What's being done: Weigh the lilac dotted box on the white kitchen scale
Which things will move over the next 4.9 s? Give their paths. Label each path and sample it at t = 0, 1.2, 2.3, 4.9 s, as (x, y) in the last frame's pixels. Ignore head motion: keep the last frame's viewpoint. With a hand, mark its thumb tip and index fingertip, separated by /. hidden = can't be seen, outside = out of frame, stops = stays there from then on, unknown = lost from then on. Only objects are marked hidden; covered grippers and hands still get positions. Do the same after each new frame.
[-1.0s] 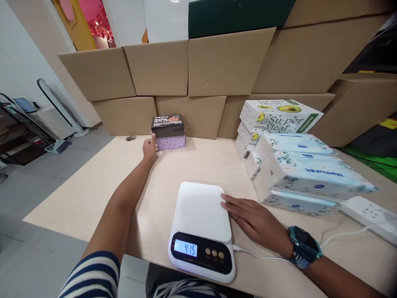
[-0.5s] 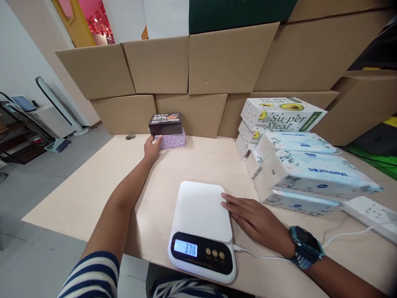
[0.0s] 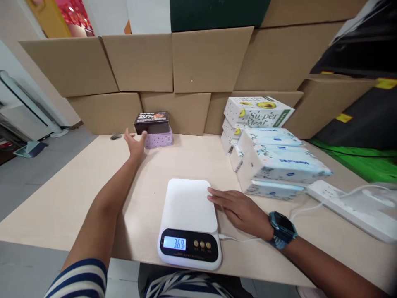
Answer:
black cookie box: (152, 123) (155, 120) (271, 203) (297, 222)
lilac dotted box: (158, 138) (158, 138) (158, 138) (196, 193)
left hand: (143, 131)/(133, 126) (144, 135)/(141, 117) (242, 215)/(247, 199) (166, 242)/(166, 196)
right hand: (225, 202)/(208, 198) (164, 129)/(162, 120) (298, 242)/(318, 194) (240, 201)/(234, 196)

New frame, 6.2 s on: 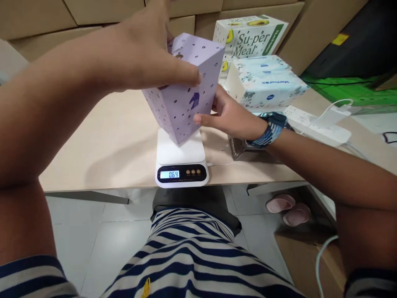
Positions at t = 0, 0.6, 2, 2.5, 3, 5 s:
lilac dotted box: (184, 89) (167, 126) (187, 128) (188, 125) (187, 127) (184, 129)
right hand: (191, 121)/(192, 84) (191, 116)/(192, 106) (223, 121)/(204, 112) (225, 125)/(205, 112) (233, 120)/(210, 112) (214, 122)/(193, 132)

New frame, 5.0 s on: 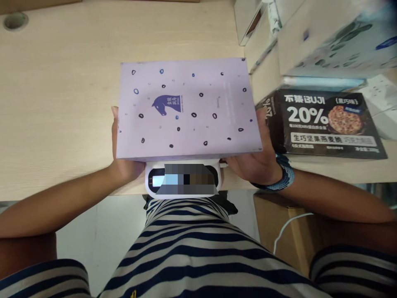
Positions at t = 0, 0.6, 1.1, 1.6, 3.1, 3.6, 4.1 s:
lilac dotted box: (187, 110) (191, 112) (187, 109) (182, 109) (177, 145) (184, 113) (192, 110)
left hand: (113, 111)/(153, 105) (99, 98)/(156, 112) (104, 88)/(162, 101) (86, 85)/(153, 93) (116, 125)/(138, 110) (93, 74)/(151, 76) unknown
right hand: (261, 106)/(204, 117) (259, 105)/(212, 118) (255, 100)/(204, 98) (259, 96)/(219, 87) unknown

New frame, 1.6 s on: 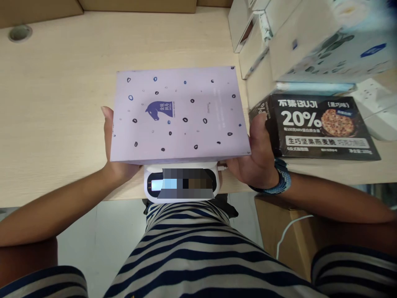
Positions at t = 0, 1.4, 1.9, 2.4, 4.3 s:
lilac dotted box: (179, 115) (175, 149) (181, 119) (189, 116) (355, 94)
left hand: (86, 95)/(151, 100) (116, 131)/(137, 116) (93, 86)/(149, 85) unknown

